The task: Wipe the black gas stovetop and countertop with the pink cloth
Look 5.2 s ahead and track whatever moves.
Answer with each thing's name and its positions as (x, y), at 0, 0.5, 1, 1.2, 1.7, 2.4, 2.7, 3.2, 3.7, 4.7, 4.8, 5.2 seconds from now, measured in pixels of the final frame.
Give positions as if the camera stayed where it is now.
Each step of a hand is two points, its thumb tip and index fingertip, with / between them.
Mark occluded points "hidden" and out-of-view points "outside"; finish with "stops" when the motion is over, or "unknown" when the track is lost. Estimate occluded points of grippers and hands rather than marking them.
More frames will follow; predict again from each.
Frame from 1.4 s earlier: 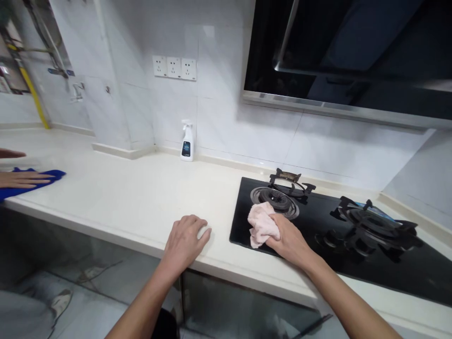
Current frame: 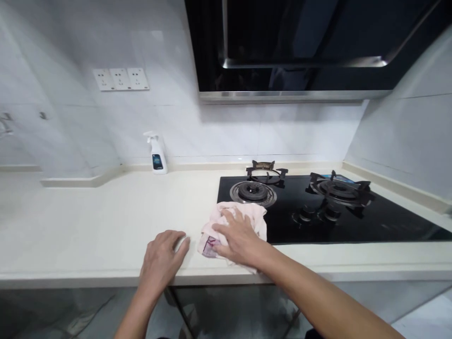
pink cloth: (233, 231) (275, 223) (225, 237) (205, 246) (316, 243) (340, 230) (331, 240) (282, 193) (313, 205) (392, 233) (378, 227) (360, 217)
right hand: (214, 245)/(213, 228) (272, 231)/(265, 222) (208, 251)/(209, 245) (188, 271)/(193, 261) (318, 252)/(310, 246) (339, 228)/(336, 224) (321, 239)/(316, 236) (273, 189)/(272, 187) unknown

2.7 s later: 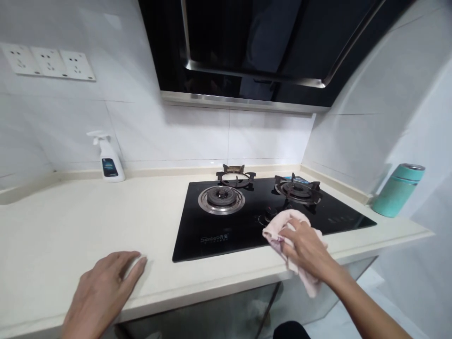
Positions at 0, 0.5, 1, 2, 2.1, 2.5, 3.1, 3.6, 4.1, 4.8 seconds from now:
pink cloth: (291, 240) (248, 199) (276, 208) (335, 227) (326, 223) (314, 215) (299, 210) (294, 209) (299, 207) (313, 214)
right hand: (282, 241)/(279, 238) (240, 195)/(240, 193) unknown

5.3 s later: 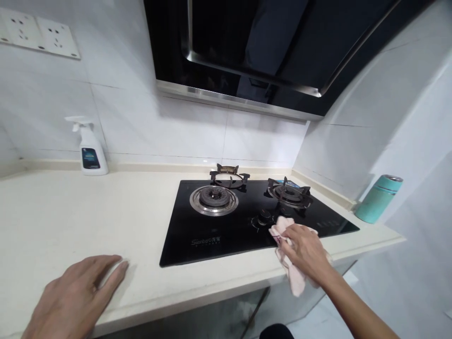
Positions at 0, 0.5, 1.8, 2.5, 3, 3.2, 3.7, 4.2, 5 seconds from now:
pink cloth: (291, 248) (291, 249) (241, 211) (291, 240) (410, 274) (340, 242) (291, 234) (291, 246) (301, 249)
right hand: (281, 240)/(282, 241) (275, 239)/(280, 240) (229, 213)/(234, 204) (290, 238)/(289, 238) (399, 253)/(397, 247) (341, 231)/(334, 223) (272, 227)/(275, 224) (279, 250)/(283, 259) (304, 240)/(305, 233)

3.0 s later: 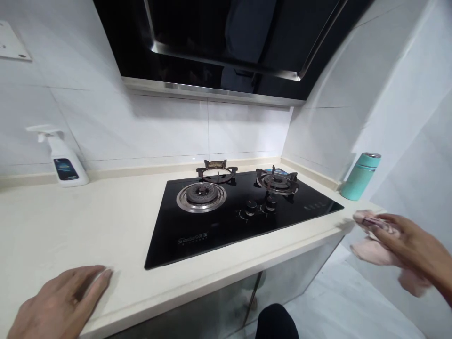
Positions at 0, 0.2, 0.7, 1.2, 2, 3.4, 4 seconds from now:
pink cloth: (385, 245) (321, 224) (278, 222) (276, 234) (288, 235) (183, 275) (210, 264)
left hand: (102, 278)/(101, 277) (102, 280)/(103, 278) (103, 278)/(102, 277) (105, 279)/(103, 276) (105, 277)/(105, 276) (194, 275)/(196, 243) (218, 255)/(223, 232)
right hand: (375, 226)/(374, 222) (321, 214)/(315, 206) (259, 218)/(263, 214) (265, 239)/(269, 247) (290, 226)/(291, 219) (236, 248)/(236, 229) (279, 217)/(275, 218)

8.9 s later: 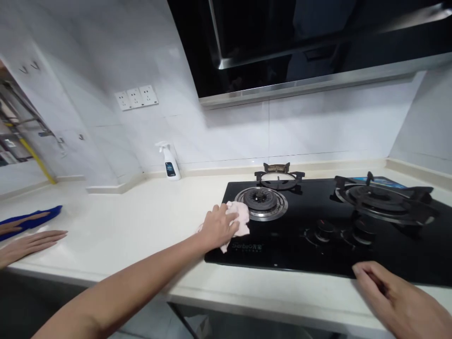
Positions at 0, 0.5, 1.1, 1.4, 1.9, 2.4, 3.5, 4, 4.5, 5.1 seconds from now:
pink cloth: (233, 221) (282, 228) (304, 201) (289, 215) (263, 258) (256, 246) (327, 211) (328, 213) (343, 210) (354, 212)
left hand: (237, 221)/(238, 215) (301, 228)/(296, 223) (323, 205)/(322, 200) (308, 218)/(307, 214) (279, 271)/(277, 229) (209, 251)/(213, 235) (218, 253)/(218, 248) (219, 256)/(219, 250) (215, 251)/(215, 247) (215, 251)/(215, 248)
right hand: (356, 275)/(358, 279) (353, 273)/(355, 280) (359, 267)/(359, 278) (362, 268)/(361, 278) (338, 263)/(331, 257) (267, 258)/(255, 247) (339, 218)/(349, 213) (340, 230)/(338, 225) (346, 214)/(344, 214) (350, 212)/(353, 215)

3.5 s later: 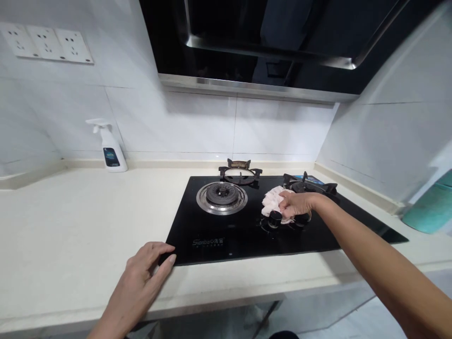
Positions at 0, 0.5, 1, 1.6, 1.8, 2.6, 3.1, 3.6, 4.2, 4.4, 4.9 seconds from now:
pink cloth: (278, 203) (278, 205) (288, 202) (295, 204) (301, 206) (317, 241) (276, 248) (314, 238) (338, 210) (319, 233) hidden
right hand: (285, 209)/(292, 205) (286, 219)/(284, 215) (290, 206)/(289, 206) (293, 204)/(294, 206) (298, 203)/(298, 206) (311, 232)/(316, 241) (280, 252)/(282, 222) (325, 231)/(320, 224) (336, 217)/(338, 212) (325, 238)/(321, 232) unknown

